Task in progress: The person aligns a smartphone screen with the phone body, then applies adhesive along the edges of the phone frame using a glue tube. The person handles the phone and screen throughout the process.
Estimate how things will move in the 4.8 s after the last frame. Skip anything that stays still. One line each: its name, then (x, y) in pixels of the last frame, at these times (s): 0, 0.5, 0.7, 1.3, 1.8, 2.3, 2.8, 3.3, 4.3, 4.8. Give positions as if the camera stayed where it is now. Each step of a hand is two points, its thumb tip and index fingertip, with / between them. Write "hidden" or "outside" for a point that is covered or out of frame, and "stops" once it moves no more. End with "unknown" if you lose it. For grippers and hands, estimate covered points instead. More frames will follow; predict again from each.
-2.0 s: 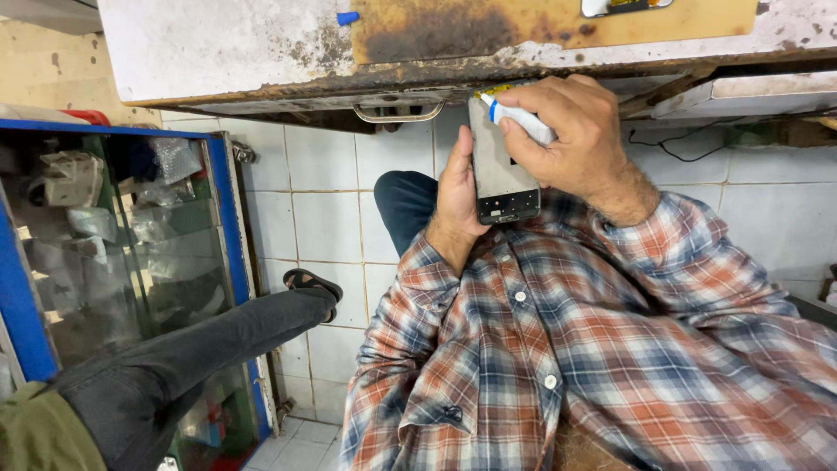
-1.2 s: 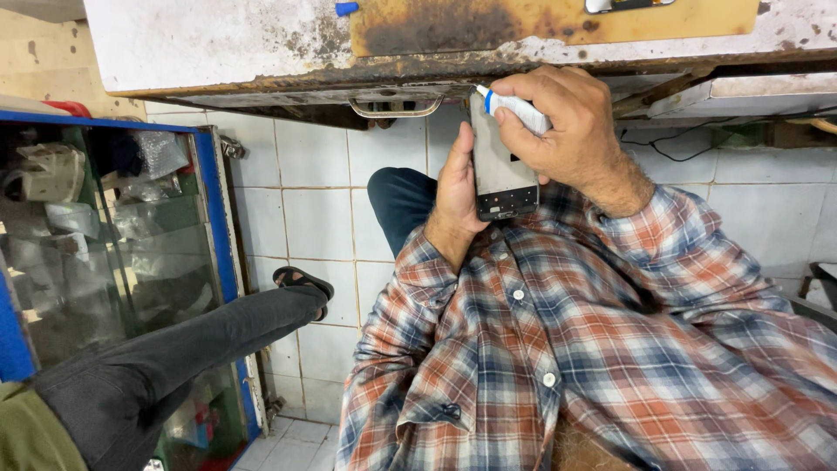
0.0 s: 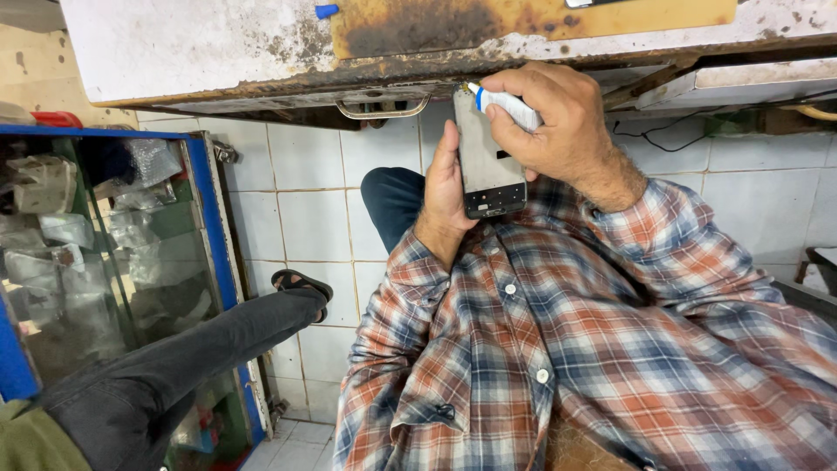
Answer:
white glue tube with blue collar: (507, 107) (513, 107) (514, 107) (514, 107) (513, 107) (518, 107) hidden hidden (539, 99) (538, 98)
right hand: (492, 107)/(492, 83) (498, 106)/(498, 82) (500, 106)/(500, 82) (498, 104)/(499, 83) (498, 106)/(499, 81) (501, 105)/(503, 80) (516, 106)/(521, 86) (527, 110)/(537, 89) (522, 99)/(527, 73) (522, 96)/(527, 72)

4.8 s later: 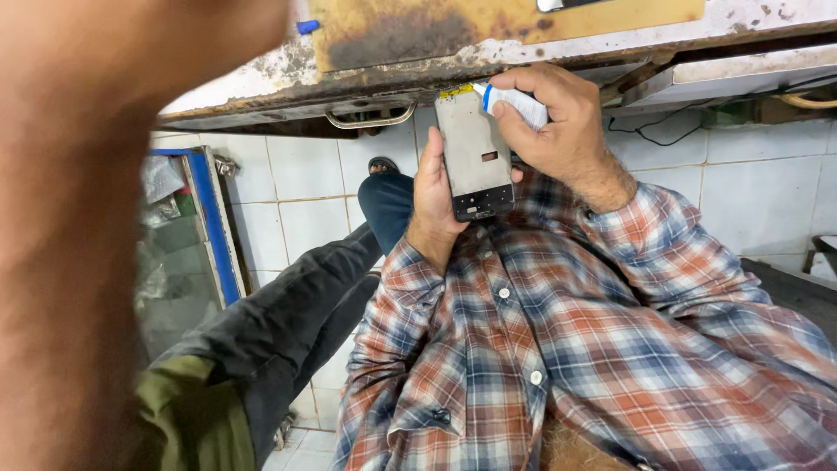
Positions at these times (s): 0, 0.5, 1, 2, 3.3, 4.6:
white glue tube with blue collar: (514, 105) (514, 102) (518, 101) (528, 96) stops
right hand: (499, 104)/(501, 80) (499, 102)/(503, 78) (503, 99)/(508, 75) (512, 93)/(517, 70) (515, 90)/(518, 69) (520, 92)/(526, 71)

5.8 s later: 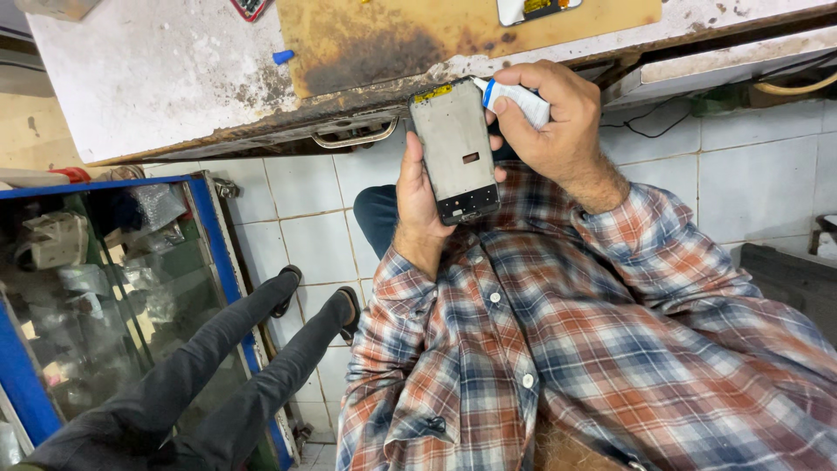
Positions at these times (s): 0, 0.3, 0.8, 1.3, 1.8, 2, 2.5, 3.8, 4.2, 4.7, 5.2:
white glue tube with blue collar: (515, 101) (519, 100) (522, 101) (522, 106) (526, 109) (524, 105) (525, 103) (523, 117) (520, 115) (522, 118) (523, 122)
left hand: (404, 131)/(469, 103) (404, 132)/(468, 101) (407, 133)/(467, 102) (409, 133)/(465, 101) (414, 134)/(456, 99) (422, 140)/(454, 101) stops
right hand: (502, 98)/(506, 76) (504, 97)/(507, 78) (507, 96)/(513, 77) (508, 100)/(512, 81) (512, 102)/(516, 82) (509, 100)/(516, 80) (510, 98)/(516, 78) (510, 110)/(514, 91) (508, 110)/(514, 91) (509, 112)/(513, 94) (508, 116)/(514, 98)

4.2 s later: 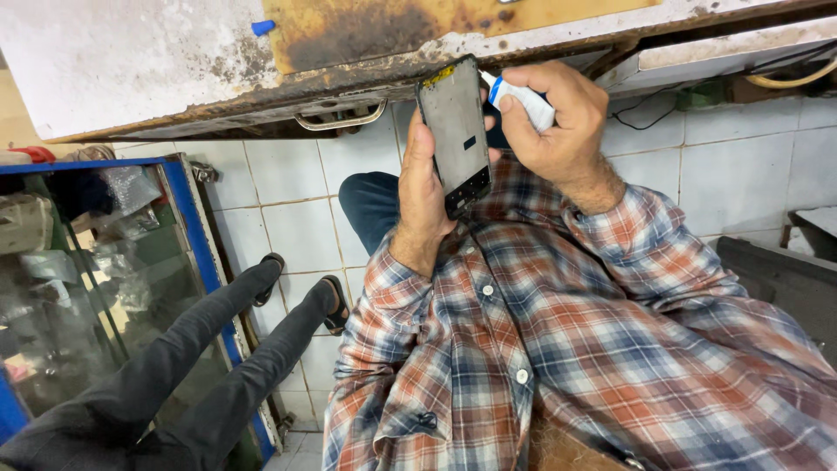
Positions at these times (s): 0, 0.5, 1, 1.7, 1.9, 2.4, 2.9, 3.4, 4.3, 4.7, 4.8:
white glue tube with blue collar: (521, 101) (522, 104) (523, 108) (523, 107) (522, 107) (523, 108) (522, 108) (520, 113) stops
right hand: (508, 95)/(515, 75) (509, 98)/(514, 78) (508, 101)/(515, 83) (507, 99)/(515, 81) (507, 100)/(514, 82) (507, 100)/(514, 82) (506, 101)/(513, 83) (505, 105)/(513, 87) stops

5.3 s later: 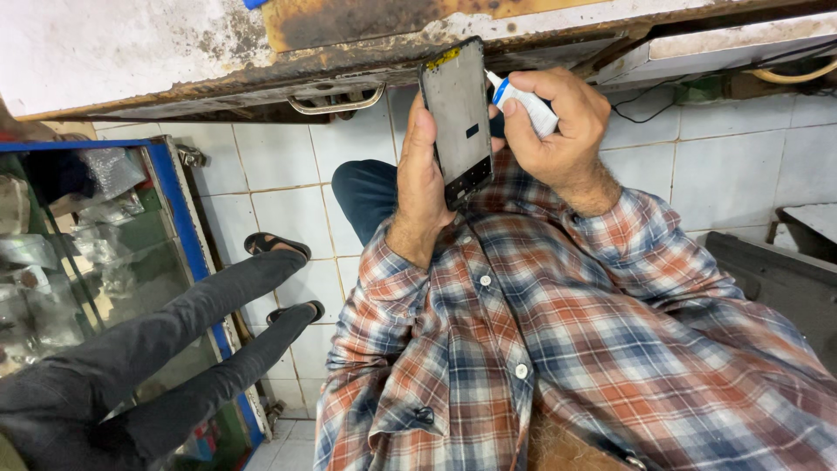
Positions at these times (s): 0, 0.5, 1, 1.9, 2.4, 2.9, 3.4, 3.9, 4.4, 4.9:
white glue tube with blue collar: (526, 105) (525, 105) (525, 109) (525, 110) (526, 110) (525, 109) (524, 113) (525, 120) (526, 128) (522, 136)
right hand: (509, 98)/(518, 77) (511, 98)/(520, 79) (510, 102)/(519, 82) (511, 102)/(519, 82) (510, 101)/(520, 81) (510, 101)/(520, 81) (512, 104)/(518, 87) (511, 111)/(518, 92) (509, 118)/(520, 99) (507, 127)/(518, 108)

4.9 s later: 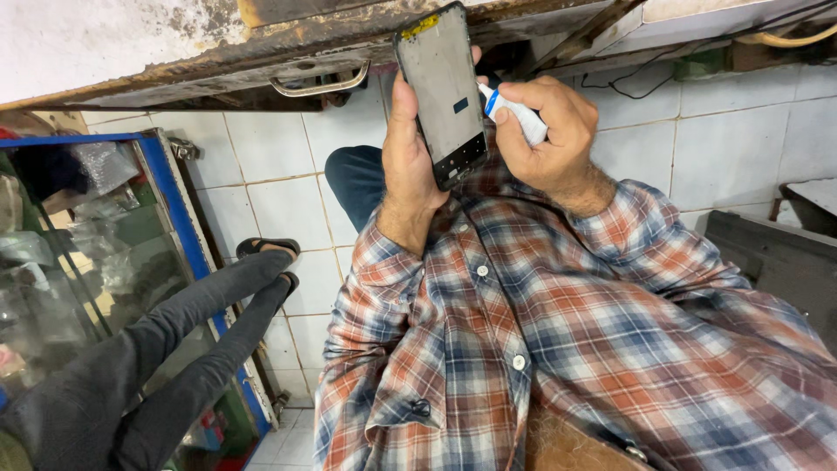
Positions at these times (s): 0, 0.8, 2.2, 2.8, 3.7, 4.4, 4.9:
grey and black smartphone frame: (442, 96) (439, 93) (430, 87) stops
white glue tube with blue collar: (515, 115) (515, 126) (514, 142) (515, 150) (517, 158) (516, 163) (516, 165)
left hand: (394, 84)/(438, 44) (389, 84)/(434, 48) (378, 74)/(440, 41) (374, 73)/(441, 42) (369, 73)/(441, 54) stops
right hand: (500, 106)/(510, 85) (502, 118)/(510, 99) (500, 134)/(507, 116) (501, 143)/(508, 126) (502, 151)/(507, 135) (502, 156)/(507, 141) (501, 158)/(506, 143)

